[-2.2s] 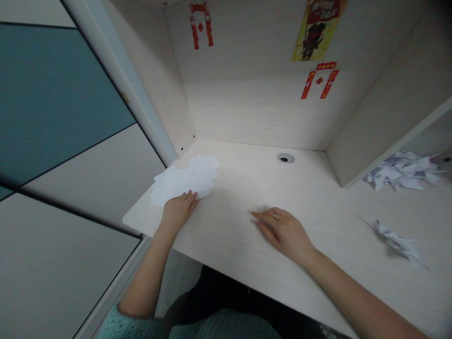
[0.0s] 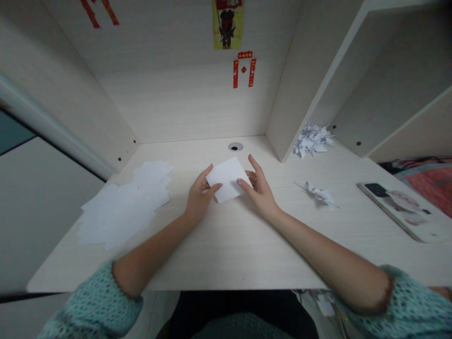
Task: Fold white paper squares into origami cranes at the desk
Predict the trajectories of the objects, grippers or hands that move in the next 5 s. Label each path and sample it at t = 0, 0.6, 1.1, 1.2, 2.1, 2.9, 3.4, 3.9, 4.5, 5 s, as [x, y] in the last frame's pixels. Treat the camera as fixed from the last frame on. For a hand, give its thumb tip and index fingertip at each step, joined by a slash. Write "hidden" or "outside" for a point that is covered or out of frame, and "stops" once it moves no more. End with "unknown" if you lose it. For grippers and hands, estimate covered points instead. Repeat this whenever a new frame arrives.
white paper square: [228, 179] [223, 174] [231, 174] [229, 175] [226, 181] [226, 188] [224, 189] [224, 189] [225, 190] [227, 195]
left hand: [221, 184]/[211, 166] [218, 181]/[204, 164] [225, 187]/[210, 165] [226, 188]/[219, 174] [223, 183]/[223, 180] [221, 184]/[219, 194] [219, 182]/[219, 193] [219, 184]/[217, 174] [220, 185]/[217, 175] [224, 187]/[223, 179]
right hand: [239, 182]/[252, 156] [240, 177]/[235, 178] [242, 177]/[241, 185] [240, 181]/[240, 186] [237, 184]/[241, 184] [235, 187]/[233, 179] [234, 189]/[231, 182] stops

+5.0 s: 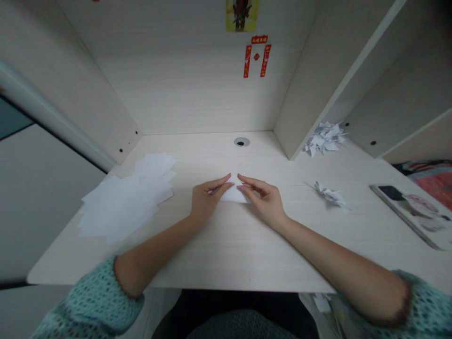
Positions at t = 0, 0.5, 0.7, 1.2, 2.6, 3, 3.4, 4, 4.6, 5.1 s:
white paper square: [234, 192] [234, 192] [234, 192] [235, 193] [234, 183] [235, 181] [238, 185] [234, 179] [232, 208] [215, 188]
left hand: [231, 184]/[229, 175] [232, 183]/[231, 176] [233, 185]/[231, 176] [234, 187]/[233, 181] [228, 178]/[228, 183] [239, 192]/[238, 197] [240, 195]/[238, 200] [238, 192]/[238, 192] [238, 190]/[237, 195] [215, 167]/[214, 176]
right hand: [240, 189]/[238, 177] [241, 188]/[237, 179] [242, 188]/[236, 179] [241, 188]/[235, 182] [240, 186]/[246, 198] [241, 186]/[247, 197] [274, 158]/[270, 162] [243, 182]/[245, 192] [234, 198]/[242, 208] [229, 205]/[235, 211]

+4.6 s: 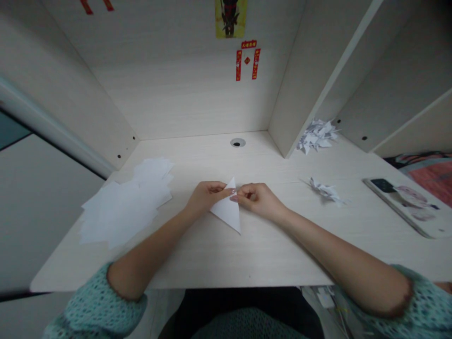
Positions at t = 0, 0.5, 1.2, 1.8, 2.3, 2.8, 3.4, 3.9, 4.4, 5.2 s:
white paper square: [230, 207] [213, 189] [204, 178] [218, 188] [228, 171] [235, 179] [235, 173] [232, 175] [230, 180] [231, 167]
left hand: [234, 189]/[234, 194] [212, 169]/[211, 177] [201, 164]/[202, 173] [213, 172]/[214, 178] [215, 171]/[220, 167] [195, 176]/[216, 158] [229, 192]/[233, 179] [219, 183]/[222, 177] [216, 178]/[218, 176] [214, 173]/[215, 172]
right hand: [232, 198]/[240, 207] [226, 204]/[232, 211] [236, 225]/[241, 226] [228, 209]/[223, 185] [242, 187]/[237, 185] [243, 187]/[241, 181] [241, 189]/[239, 175] [241, 187]/[242, 161] [239, 193]/[239, 176] [248, 172]/[246, 177]

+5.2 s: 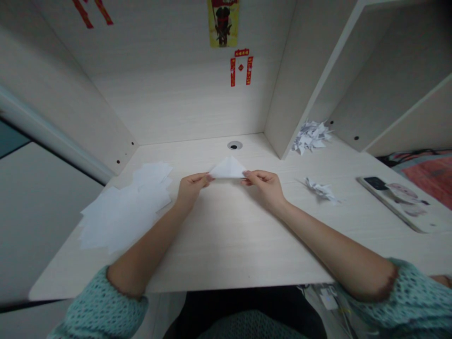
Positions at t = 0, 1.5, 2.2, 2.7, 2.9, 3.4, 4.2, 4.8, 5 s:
white paper square: [229, 169] [225, 186] [226, 188] [229, 193] [228, 193] [227, 195] [227, 187] [231, 181] [232, 182]
left hand: [212, 176]/[213, 175] [221, 182]/[223, 175] [223, 182]/[221, 172] [227, 187]/[226, 174] [226, 186]/[226, 175] [227, 187]/[227, 179] [221, 184]/[219, 175] [232, 190]/[232, 182] [234, 193]/[234, 195]
right hand: [245, 173]/[243, 178] [238, 183]/[237, 177] [237, 187]/[232, 175] [235, 192]/[228, 181] [236, 192]/[229, 181] [235, 192]/[227, 184] [227, 192]/[236, 200] [234, 185]/[238, 192] [233, 185]/[239, 194]

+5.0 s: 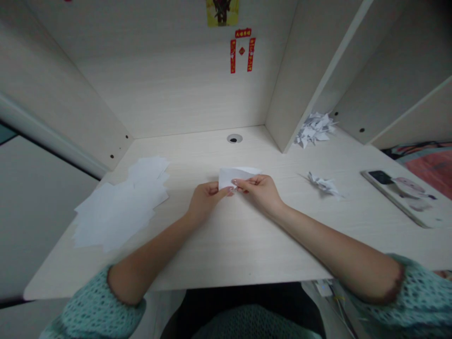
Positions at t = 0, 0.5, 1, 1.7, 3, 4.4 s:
white paper square: [231, 178] [230, 174] [231, 176] [222, 171] [226, 169] [230, 183]
left hand: [233, 190]/[234, 191] [232, 188]/[232, 194] [231, 188]/[230, 195] [214, 172]/[213, 174] [203, 167]/[206, 165] [219, 176]/[220, 182]
right hand: [233, 181]/[239, 190] [243, 170]/[246, 182] [265, 153]/[262, 162] [236, 180]/[237, 181] [230, 184]/[233, 192] [235, 181]/[230, 179]

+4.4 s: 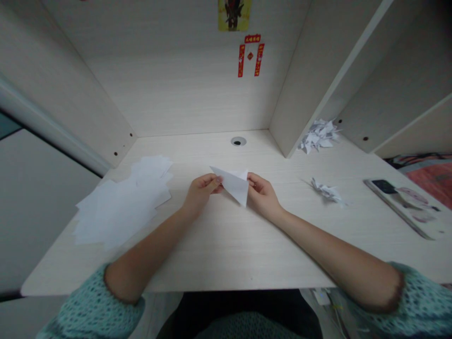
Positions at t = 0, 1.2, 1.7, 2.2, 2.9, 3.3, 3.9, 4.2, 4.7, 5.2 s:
white paper square: [234, 185] [234, 184] [227, 177] [228, 176] [236, 174] [234, 173] [232, 176] [232, 177] stops
left hand: [225, 178]/[224, 184] [230, 185]/[232, 180] [221, 175]/[224, 172] [221, 175]/[224, 172] [225, 179]/[232, 178] [230, 182]/[220, 165] [227, 181]/[227, 177] [228, 181]/[227, 176] [227, 181]/[226, 179] [230, 185]/[229, 183]
right hand: [240, 184]/[235, 181] [244, 177]/[242, 173] [248, 181]/[236, 181] [242, 186]/[238, 179] [247, 173]/[249, 178] [245, 176]/[247, 180] [246, 175]/[248, 172] [247, 175]/[252, 169] [247, 175]/[248, 170] [249, 174]/[250, 167]

